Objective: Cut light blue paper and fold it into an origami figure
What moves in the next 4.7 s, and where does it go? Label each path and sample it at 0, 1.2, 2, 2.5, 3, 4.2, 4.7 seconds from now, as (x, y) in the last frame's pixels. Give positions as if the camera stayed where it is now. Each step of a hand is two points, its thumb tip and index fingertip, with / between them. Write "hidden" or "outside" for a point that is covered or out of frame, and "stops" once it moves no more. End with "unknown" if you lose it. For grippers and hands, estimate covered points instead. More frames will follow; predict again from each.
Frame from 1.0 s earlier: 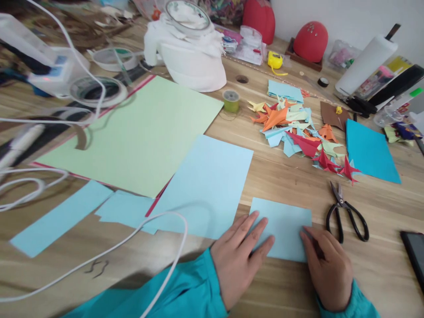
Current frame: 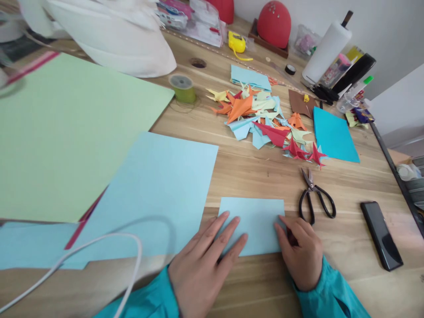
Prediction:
left hand: (229, 252)/(246, 237) (232, 248)/(247, 237) (234, 250)/(248, 234) (238, 253)/(246, 230) (237, 249)/(244, 226) (228, 247)/(240, 227) (230, 246)/(240, 226)
right hand: (279, 225)/(277, 218) (278, 228)/(276, 218) (278, 227)/(276, 218) (278, 227)/(276, 218) (277, 226)/(277, 218) (277, 226)/(276, 218) (272, 231)/(275, 219)

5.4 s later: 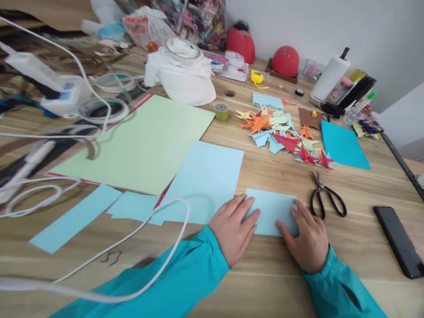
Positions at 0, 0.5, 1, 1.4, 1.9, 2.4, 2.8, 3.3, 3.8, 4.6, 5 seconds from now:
small light blue paper sheet: (270, 213) (270, 213) (270, 213) (270, 213) (270, 213) (270, 213) (270, 213) (270, 213) (271, 212) (270, 212) (277, 191)
left hand: (254, 224)/(260, 212) (254, 226)/(261, 212) (250, 228)/(260, 212) (245, 230)/(260, 211) (248, 239)/(277, 219) (250, 240)/(277, 220) (251, 241)/(277, 220) (250, 239)/(278, 220) (249, 239)/(279, 234) (231, 236)/(254, 234) (261, 220)/(262, 200)
right hand: (281, 221)/(289, 210) (279, 222)/(289, 210) (278, 222)/(289, 210) (278, 220)/(289, 210) (278, 220)/(289, 210) (276, 232)/(290, 211) (267, 261)/(282, 233) (299, 233)/(297, 226) (277, 200)/(282, 205) (276, 197)/(282, 202) (278, 206)/(277, 202)

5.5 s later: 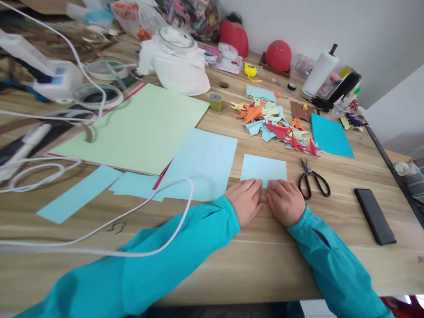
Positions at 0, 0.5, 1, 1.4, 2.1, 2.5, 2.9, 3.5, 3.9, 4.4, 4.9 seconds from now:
left hand: (263, 201)/(262, 186) (245, 196)/(251, 188) (241, 195)/(248, 188) (244, 192)/(250, 184) (244, 190)/(250, 184) (246, 183)/(248, 183) (247, 184)/(249, 183) (248, 181)/(248, 182) (253, 178)/(254, 178) (257, 183)/(258, 182) (263, 189)/(265, 185)
right hand: (268, 192)/(266, 189) (281, 194)/(276, 193) (284, 195)/(278, 194) (280, 189)/(279, 191) (282, 190)/(280, 191) (280, 190)/(279, 192) (281, 188)/(280, 192) (282, 188)/(279, 192) (292, 180)/(291, 184) (276, 184)/(270, 180) (269, 192)/(263, 190)

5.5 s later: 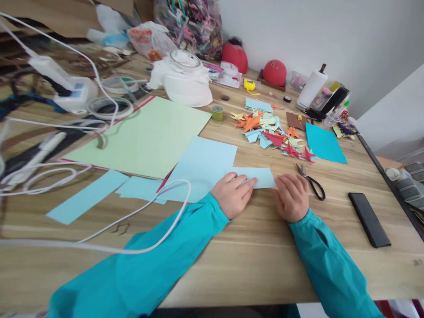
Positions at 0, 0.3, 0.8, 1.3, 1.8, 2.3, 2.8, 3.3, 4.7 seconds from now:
small light blue paper sheet: (252, 178) (252, 181) (265, 175) (276, 170) (252, 182) (251, 179) (251, 180) (259, 177) (254, 179)
left hand: (252, 186)/(258, 183) (261, 196)/(262, 194) (246, 180)/(246, 182) (237, 174)/(237, 175) (259, 195)/(259, 196) (251, 186)/(251, 189) (259, 194)/(258, 194) (249, 185)/(248, 188) (252, 178)/(248, 183)
right hand: (278, 188)/(274, 183) (266, 198)/(260, 198) (283, 186)/(276, 184) (290, 182)/(284, 180) (265, 199)/(256, 197) (280, 186)/(275, 185) (265, 199)/(258, 197) (280, 190)/(272, 186) (275, 189)/(270, 187)

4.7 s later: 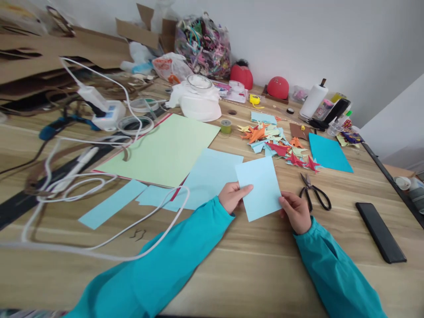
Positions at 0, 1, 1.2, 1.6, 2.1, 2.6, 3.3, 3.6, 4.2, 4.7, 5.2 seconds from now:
small light blue paper sheet: (259, 188) (259, 204) (262, 214) (263, 223) (262, 212) (261, 197) (249, 186) (248, 184) (248, 184) (246, 182) (239, 178)
black-handled scissors: (311, 191) (311, 191) (311, 191) (311, 191) (311, 191) (311, 191) (311, 191) (299, 188) (291, 191) (299, 197) (289, 213)
left hand: (258, 187)/(254, 192) (262, 193)/(261, 191) (266, 201)/(266, 200) (268, 210)/(269, 205) (267, 202)/(264, 199) (260, 187)/(259, 187) (248, 178)/(247, 173) (246, 178)/(247, 174) (249, 181)/(247, 174) (248, 178)/(245, 172) (241, 172)/(239, 168)
right hand: (280, 198)/(275, 196) (272, 207)/(277, 220) (277, 201)/(278, 211) (287, 194)/(287, 208) (287, 195)/(282, 202) (280, 197)/(278, 204) (305, 190)/(308, 185) (297, 196)/(300, 185) (290, 197)/(297, 184) (306, 194)/(285, 184) (306, 201)/(273, 214)

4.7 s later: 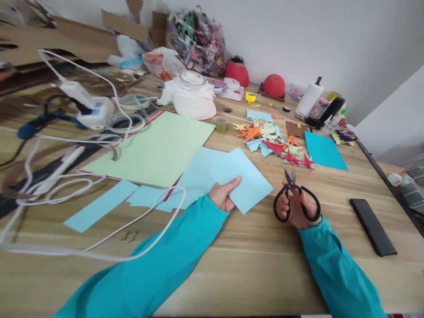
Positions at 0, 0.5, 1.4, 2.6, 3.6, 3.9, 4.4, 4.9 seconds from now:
black-handled scissors: (295, 194) (285, 210) (284, 208) (277, 214) (279, 213) stops
left hand: (244, 177)/(241, 171) (236, 170)/(235, 167) (247, 181)/(245, 170) (246, 179)/(244, 176) (249, 183)/(241, 170) (248, 184)/(243, 172) (247, 184)/(241, 169) (245, 182)/(238, 169)
right hand: (301, 192)/(282, 182) (302, 199)/(270, 212) (295, 196)/(267, 186) (284, 212)/(261, 191) (285, 208)/(260, 190) (287, 206)/(262, 189) (296, 194)/(261, 188) (298, 193)/(264, 186)

